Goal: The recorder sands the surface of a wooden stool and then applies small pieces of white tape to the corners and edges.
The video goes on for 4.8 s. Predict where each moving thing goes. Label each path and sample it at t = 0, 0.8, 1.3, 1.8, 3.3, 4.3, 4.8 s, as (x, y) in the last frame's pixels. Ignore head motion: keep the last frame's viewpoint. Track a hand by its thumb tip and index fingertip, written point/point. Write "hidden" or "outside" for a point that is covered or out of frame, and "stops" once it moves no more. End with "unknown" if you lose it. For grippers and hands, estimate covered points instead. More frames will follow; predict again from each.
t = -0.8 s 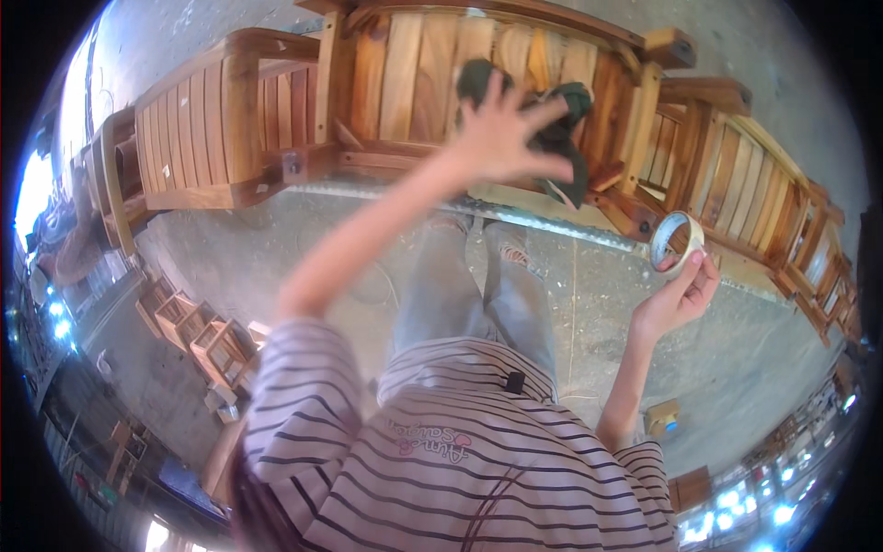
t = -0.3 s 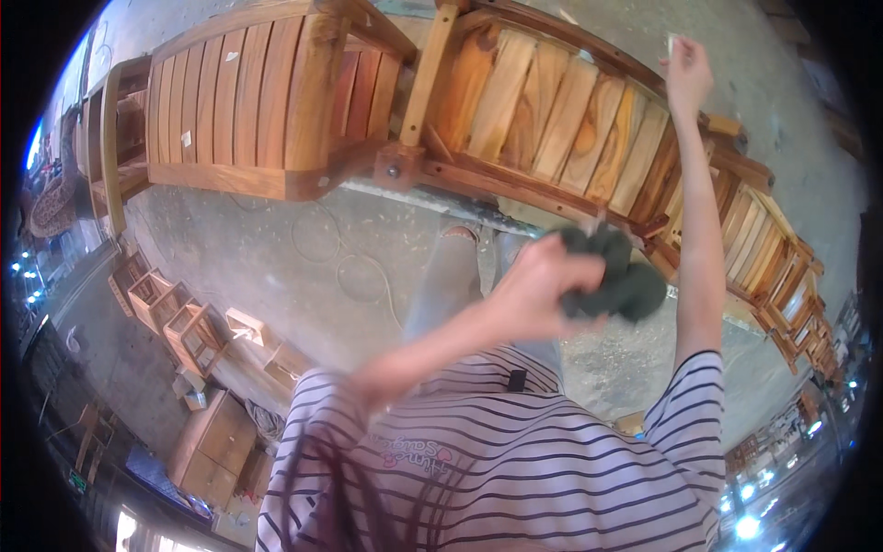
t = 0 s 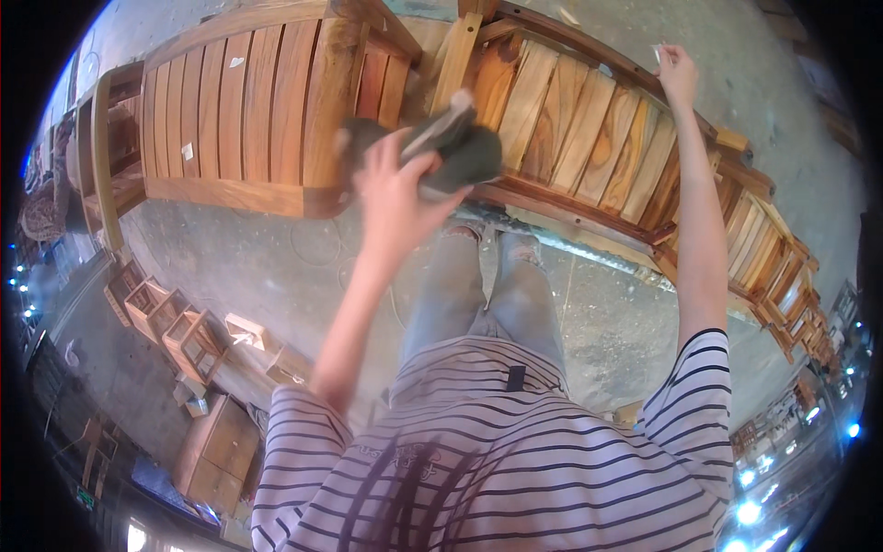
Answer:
dark green cloth: (441, 152) (454, 134) (445, 118) (469, 88) (647, 205) stops
roll of white tape: (660, 57) (699, 78) (723, 201) (660, 271) (538, 270) (524, 273) (534, 277)
left hand: (456, 186)/(428, 174) (463, 149)/(441, 140) (479, 136)/(464, 123) (518, 94)/(469, 89) (522, 285)/(527, 276) (509, 281)/(506, 272) (513, 279)/(512, 275)
right hand: (660, 48)/(661, 48) (708, 77)/(707, 71) (740, 215)/(741, 205) (671, 280)/(676, 261) (532, 284)/(534, 276) (512, 285)/(517, 288) (519, 289)/(526, 296)

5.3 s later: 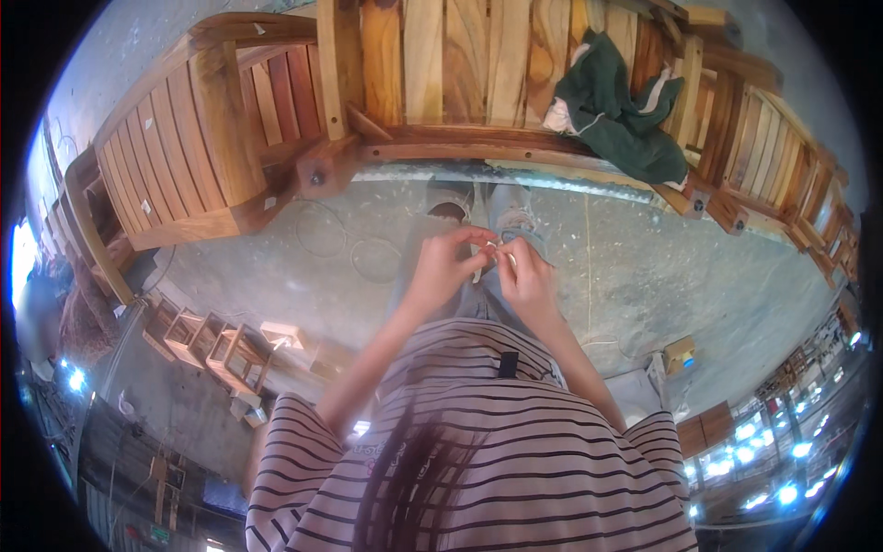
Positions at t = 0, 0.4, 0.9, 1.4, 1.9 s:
roll of white tape: (508, 254) (535, 248) (555, 243) (537, 246) (488, 253)
left hand: (485, 251)/(485, 244) (513, 252)/(510, 242) (514, 242)/(518, 244) (514, 242)/(514, 228) (465, 253)/(460, 242)
right hand: (498, 255)/(505, 255) (519, 256)/(528, 253) (533, 252)/(540, 253) (523, 242)/(530, 238) (472, 256)/(481, 246)

